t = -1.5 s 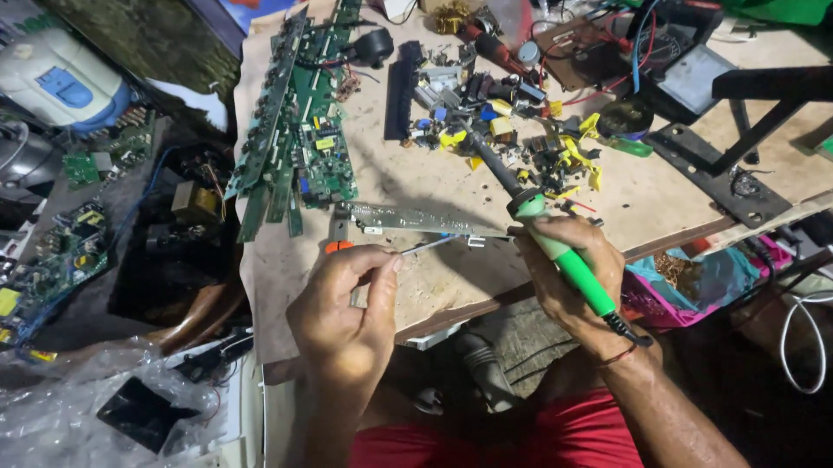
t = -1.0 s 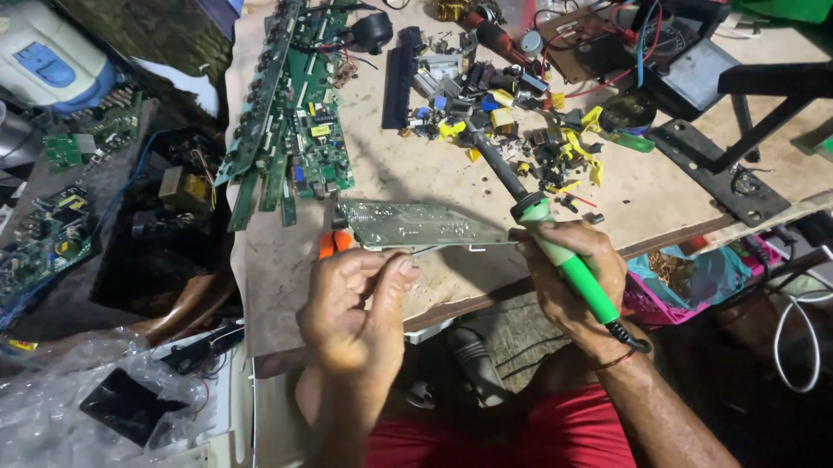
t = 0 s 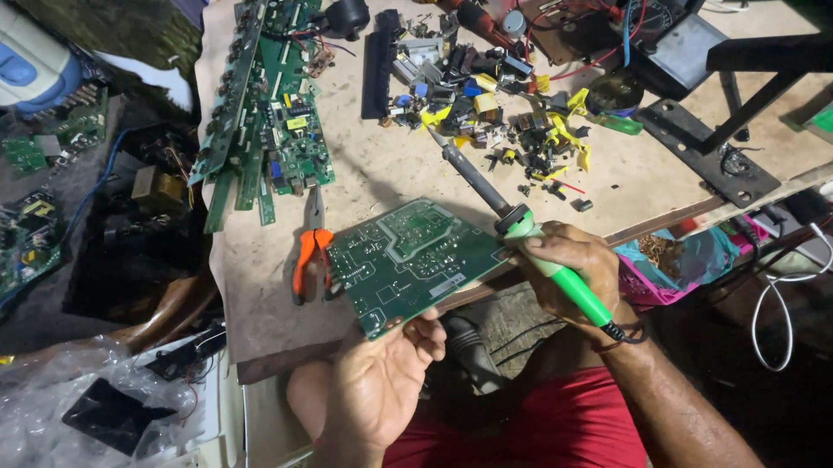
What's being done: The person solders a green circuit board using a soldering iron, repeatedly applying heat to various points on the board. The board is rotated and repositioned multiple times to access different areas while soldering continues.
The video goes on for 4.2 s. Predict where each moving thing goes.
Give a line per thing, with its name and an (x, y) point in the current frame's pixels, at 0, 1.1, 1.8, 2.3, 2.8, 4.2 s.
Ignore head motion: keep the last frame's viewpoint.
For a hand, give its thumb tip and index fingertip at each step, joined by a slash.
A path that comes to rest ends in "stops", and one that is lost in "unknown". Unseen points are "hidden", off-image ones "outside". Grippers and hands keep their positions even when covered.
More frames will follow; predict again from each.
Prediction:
green circuit board with RCA jacks: (411, 264) (366, 228) stops
green-handled soldering iron: (523, 233) (537, 313) (515, 313) (504, 313) (490, 329) (477, 333)
left hand: (397, 320)/(423, 310) (389, 311)/(401, 282) (394, 308)/(401, 297) (396, 295)/(399, 297) (388, 306)/(400, 297) (384, 319)/(404, 293)
right hand: (511, 261)/(530, 243) (556, 349)/(544, 321) (536, 337)/(524, 321) (516, 336)/(503, 324) (495, 367)/(485, 345) (472, 373)/(469, 346)

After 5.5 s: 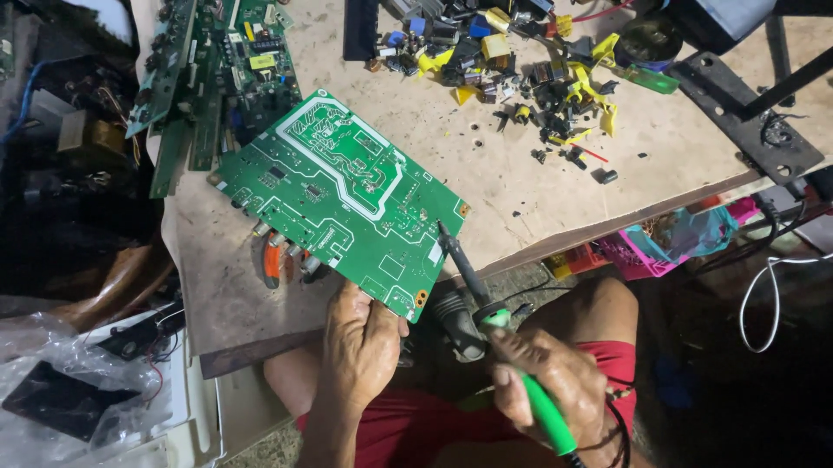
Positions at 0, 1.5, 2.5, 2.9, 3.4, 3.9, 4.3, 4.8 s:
green circuit board with RCA jacks: (342, 203) (342, 198) (345, 208) (345, 203) (346, 212) (346, 208) (353, 196) (369, 198)
green-handled soldering iron: (497, 324) (509, 311) (522, 301) (527, 298) (520, 304) (524, 301) (517, 322) (506, 326)
left hand: (379, 305)/(397, 282) (387, 308)/(391, 304) (384, 300)/(393, 277) (389, 288)/(396, 268) (382, 304)/(382, 295) (371, 316)/(369, 316) (386, 314)/(397, 291) (396, 320)/(405, 325)
right hand: (499, 367)/(497, 337) (516, 353)/(514, 321) (537, 340)/(527, 314) (544, 328)/(532, 303) (532, 346)/(521, 315) (536, 344)/(528, 309) (542, 388)/(513, 339) (511, 389)/(497, 343)

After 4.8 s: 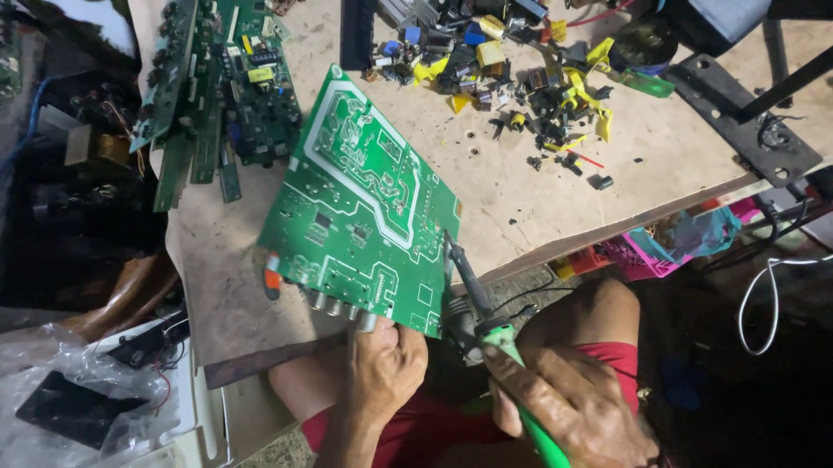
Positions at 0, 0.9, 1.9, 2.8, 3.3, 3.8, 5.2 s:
green circuit board with RCA jacks: (363, 211) (355, 227) (339, 236) (351, 234) (350, 235) (359, 245) (359, 244)
green-handled soldering iron: (498, 337) (493, 324) (470, 277) (488, 275) (539, 288) (533, 296) (520, 296)
left hand: (392, 330)/(401, 335) (410, 321)/(415, 317) (413, 310)/(403, 309) (428, 295)/(423, 308) (408, 296)/(411, 312) (428, 306)/(415, 288) (431, 310)/(413, 319)
right hand: (504, 399)/(489, 354) (494, 367)/(490, 335) (445, 329)/(460, 300) (460, 322)/(479, 296) (530, 352)/(538, 312) (562, 324)/(546, 305) (550, 328)/(536, 303)

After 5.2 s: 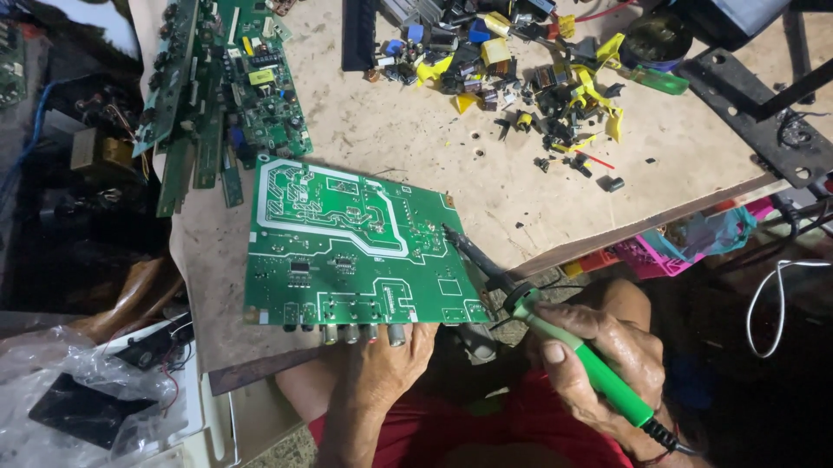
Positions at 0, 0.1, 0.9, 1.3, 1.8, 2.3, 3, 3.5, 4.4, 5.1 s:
green circuit board with RCA jacks: (362, 248) (361, 248) (358, 249) (360, 249) (352, 240) (340, 236) (320, 194) (320, 186) (323, 182) (329, 179)
green-handled soldering iron: (526, 306) (525, 306) (525, 302) (528, 301) (542, 273) (490, 242) (437, 140) (433, 118) stops
left hand: (435, 315)/(417, 325) (435, 315)/(419, 316) (437, 313)/(417, 322) (433, 317)/(417, 326) (430, 288)/(418, 251) (417, 268)/(425, 273) (399, 213)/(415, 219) (395, 208)/(403, 192) (349, 208)/(342, 197) (379, 208)/(379, 197)
right hand: (556, 339)/(541, 313) (554, 339)/(538, 313) (553, 333)/(537, 310) (561, 328)/(542, 308) (505, 350)/(533, 301) (465, 287)/(468, 264) (440, 185)/(434, 165) (430, 162)/(423, 132) (422, 179)/(414, 149) (429, 165)/(423, 129)

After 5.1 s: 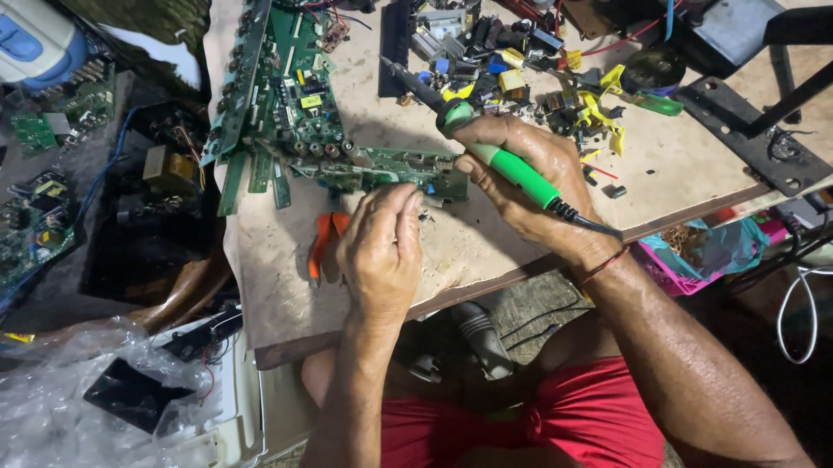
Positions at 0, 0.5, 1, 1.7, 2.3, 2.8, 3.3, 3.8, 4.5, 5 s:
green circuit board with RCA jacks: (377, 170) (381, 170) (378, 156) (372, 149) (374, 151) (372, 147) (376, 151) (389, 194) (401, 232) (399, 234)
green-handled soldering iron: (458, 121) (465, 121) (470, 92) (462, 88) (466, 90) (466, 94) (474, 98) (516, 145) (533, 187) (531, 190)
left hand: (415, 197)/(415, 188) (407, 190)/(404, 179) (402, 208)/(402, 199) (404, 172)/(408, 147) (409, 177)/(396, 131) (407, 174)/(391, 141) (350, 222)/(351, 193) (392, 231)/(385, 215) (427, 267)/(417, 258) (426, 254)/(418, 259)
right hand: (457, 159)/(454, 129) (459, 160)/(457, 131) (468, 133)/(473, 98) (463, 121)/(468, 91) (463, 122)/(468, 92) (464, 125)/(470, 94) (474, 133)/(477, 103) (505, 180)/(517, 157) (521, 223)/(535, 207) (522, 223)/(540, 210)

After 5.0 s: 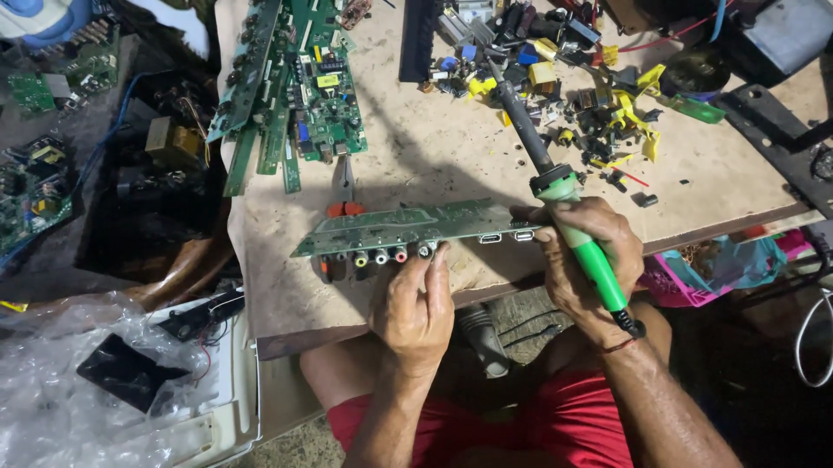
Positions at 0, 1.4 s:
green circuit board with RCA jacks: (414, 230) (410, 248)
green-handled soldering iron: (560, 194) (551, 233)
left hand: (441, 253)/(433, 258) (462, 282)/(459, 285)
right hand: (547, 227)/(568, 215) (537, 265)/(548, 257)

